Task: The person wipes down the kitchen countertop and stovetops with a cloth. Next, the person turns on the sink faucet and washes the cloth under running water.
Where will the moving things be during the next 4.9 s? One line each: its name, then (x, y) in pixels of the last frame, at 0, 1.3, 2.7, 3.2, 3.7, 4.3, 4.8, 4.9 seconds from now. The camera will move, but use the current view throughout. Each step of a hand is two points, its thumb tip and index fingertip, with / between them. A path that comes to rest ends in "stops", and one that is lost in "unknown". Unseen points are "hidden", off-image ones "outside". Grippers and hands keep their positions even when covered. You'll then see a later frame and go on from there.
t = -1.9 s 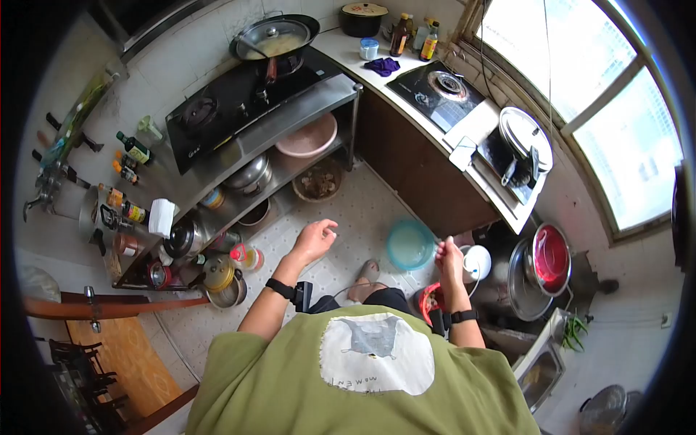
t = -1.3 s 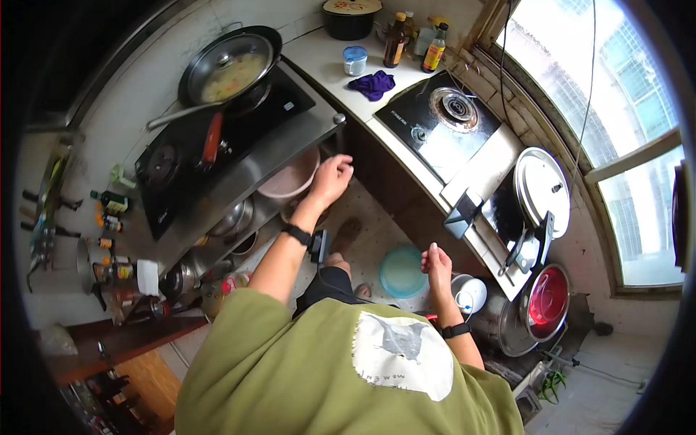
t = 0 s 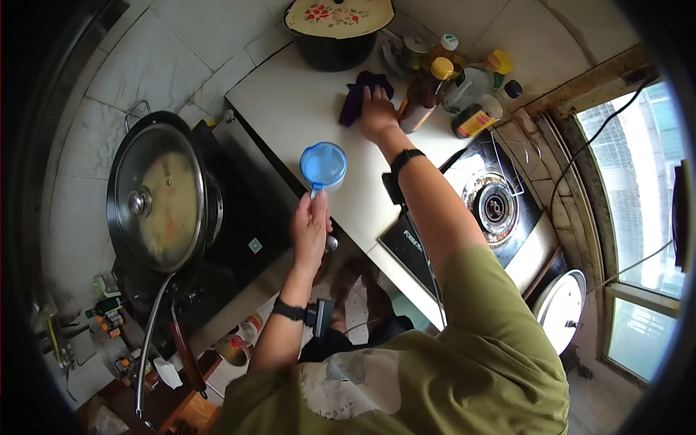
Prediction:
purple cloth: (363, 95) (403, 167) (356, 87) (289, 89) (262, 81) (346, 193) (387, 127) (377, 152)
clear cup with blue lid: (323, 165) (355, 176) (348, 183) (303, 189) (294, 201) (290, 167) (332, 140) (342, 134)
brown sauce bottle with yellow cap: (422, 98) (448, 97) (445, 106) stops
left hand: (324, 192)/(329, 203) (352, 202)/(354, 216) (340, 213)/(338, 228) (303, 223)/(302, 231) (293, 234)/(294, 239) (285, 203)/(297, 213) (329, 168)/(336, 183) (340, 156)/(346, 171)
right hand: (365, 110)/(367, 85) (430, 104)/(461, 108) (353, 95)/(356, 78) (284, 93)/(284, 72) (258, 87)/(252, 73) (344, 206)/(317, 198) (390, 140)/(392, 118) (378, 166)/(378, 142)

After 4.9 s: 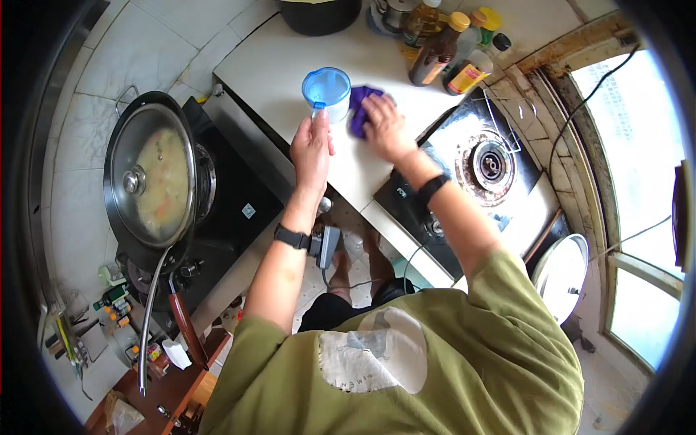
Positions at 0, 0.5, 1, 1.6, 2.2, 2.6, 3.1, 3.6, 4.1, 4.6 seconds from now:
purple cloth: (364, 109) (409, 111) (379, 180) (435, 143) (442, 146) (411, 239) (454, 232) (457, 261) (456, 269) (489, 241)
clear cup with blue lid: (326, 91) (370, 75) stops
black smartphone: hidden hidden hidden hidden hidden (479, 304) (479, 304) (479, 304) (479, 304) (464, 326)
left hand: (323, 112)/(331, 127) (367, 88)/(368, 105) (365, 106)/(358, 106) (380, 228)/(377, 206) (376, 230)/(373, 209) (401, 236)/(403, 216) (393, 257)/(397, 239) (438, 310)/(441, 305) (454, 326)/(448, 317) (447, 332)/(443, 332)
right hand: (367, 124)/(366, 100) (407, 129)/(419, 107) (368, 212)/(358, 200) (435, 155)/(439, 134) (444, 161)/(447, 144) (410, 261)/(409, 242) (457, 233)/(456, 218) (464, 270)/(461, 252) (461, 278)/(457, 260) (495, 245)/(494, 228)

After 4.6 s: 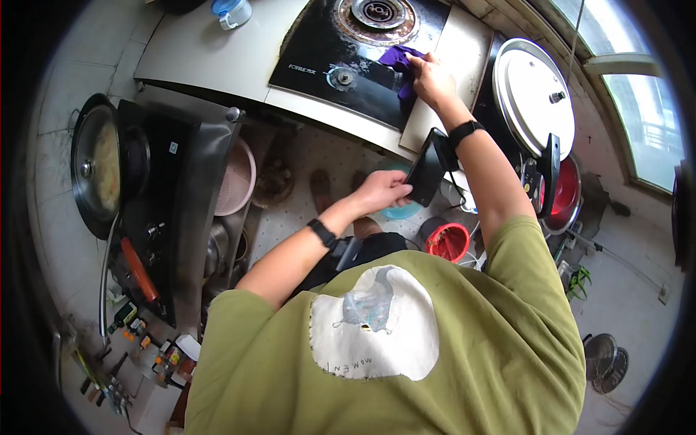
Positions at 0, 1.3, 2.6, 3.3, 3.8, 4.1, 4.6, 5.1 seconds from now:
purple cloth: (401, 63) (349, 127) (431, 139) (387, 100) (391, 115) (405, 104) (400, 92) (363, 110)
black smartphone: (428, 169) (289, 138) (388, 106) (214, 337) (178, 344) (172, 342) (174, 336) (174, 336)
left hand: (412, 187)/(409, 190) (276, 172)/(283, 169) (362, 135)/(367, 135) (232, 329)/(235, 328) (190, 337)/(192, 335) (183, 340)/(185, 337) (239, 299)/(236, 290) (326, 199)/(329, 183)
right hand: (420, 73)/(409, 56) (366, 151)/(352, 125) (431, 163)/(422, 141) (392, 104)/(387, 86) (395, 121)/(390, 99) (407, 107)/(401, 90) (405, 101)/(399, 82) (374, 129)/(358, 111)

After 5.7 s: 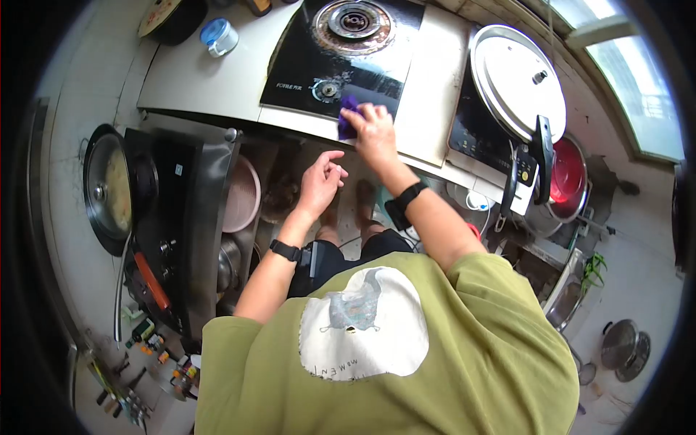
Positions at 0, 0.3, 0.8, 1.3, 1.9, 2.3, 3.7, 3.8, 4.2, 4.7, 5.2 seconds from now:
purple cloth: (349, 115) (367, 140) (503, 200) (477, 171) (518, 187) (528, 145) (537, 104) (533, 124) (522, 178) (529, 151) (533, 125)
left hand: (339, 168)/(342, 156) (341, 160)/(347, 149) (354, 178)/(361, 169) (393, 199)/(399, 191) (463, 250)/(466, 239) (458, 253)/(461, 242) (446, 239)/(447, 231) (457, 237)/(459, 229) (458, 245)/(461, 238) (443, 242)/(444, 234) (450, 243)/(451, 236)
right hand: (360, 130)/(347, 112) (376, 163)/(367, 143) (503, 213)/(506, 199) (484, 198)/(489, 181) (529, 212)/(538, 199) (543, 173)/(545, 160) (553, 128)/(550, 113) (550, 148)/(550, 132) (538, 196)/(539, 189) (547, 107)/(545, 99) (543, 152)/(542, 139)

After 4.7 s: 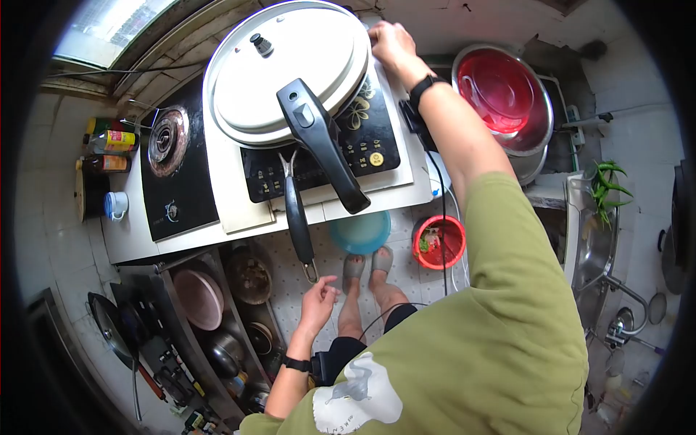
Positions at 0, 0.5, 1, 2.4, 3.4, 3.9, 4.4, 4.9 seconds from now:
purple cloth: (393, 113) (384, 78) (407, 215) (556, 389) (590, 316) stops
curved steel faucet spout: (636, 298) (636, 298) (636, 298) (636, 298) (636, 298) (636, 298) (636, 298) (633, 323)
left hand: (333, 290)/(336, 279) (335, 290)/(338, 280) (340, 304)/(347, 294) (542, 374)/(548, 368) (569, 321)/(571, 317) (567, 319)/(569, 317) (573, 320)/(572, 316) (615, 336)/(624, 327)
right hand: (373, 43)/(363, 36) (394, 102)/(380, 88) (422, 233)/(407, 221) (563, 386)/(565, 381) (616, 289)/(619, 285) (617, 296)/(618, 293) (618, 295)/(618, 292) (597, 313)/(597, 305)

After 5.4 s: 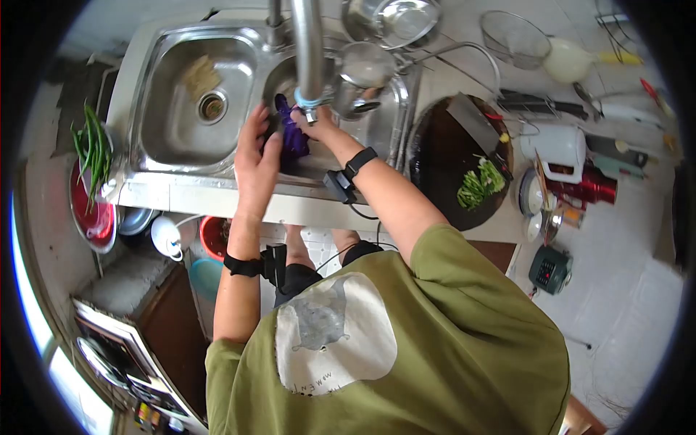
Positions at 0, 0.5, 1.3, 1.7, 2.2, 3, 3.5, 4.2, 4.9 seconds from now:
purple cloth: (291, 130) (322, 126) (300, 139) (295, 138) (320, 129) (292, 158) (255, 196) hidden hidden
steel faucet handle: (301, 21) (301, 21) (301, 21) (301, 21) (301, 21) (292, 28) (230, 111) hidden hidden
left hand: (280, 138)/(266, 107) (314, 105)/(321, 101) (288, 131)/(286, 119) (292, 146)/(279, 128) (306, 132)/(310, 119) (290, 177)/(286, 176) (249, 252)/(240, 242) (235, 283)/(226, 279) (235, 283)/(226, 276)
right hand: (290, 115)/(293, 110) (328, 112)/(326, 119) (302, 115)/(302, 115) (299, 122)/(299, 124) (324, 118)/(325, 123) (326, 62)/(330, 49) (276, 249)/(273, 249) (261, 152)/(266, 157) (259, 183)/(261, 187)

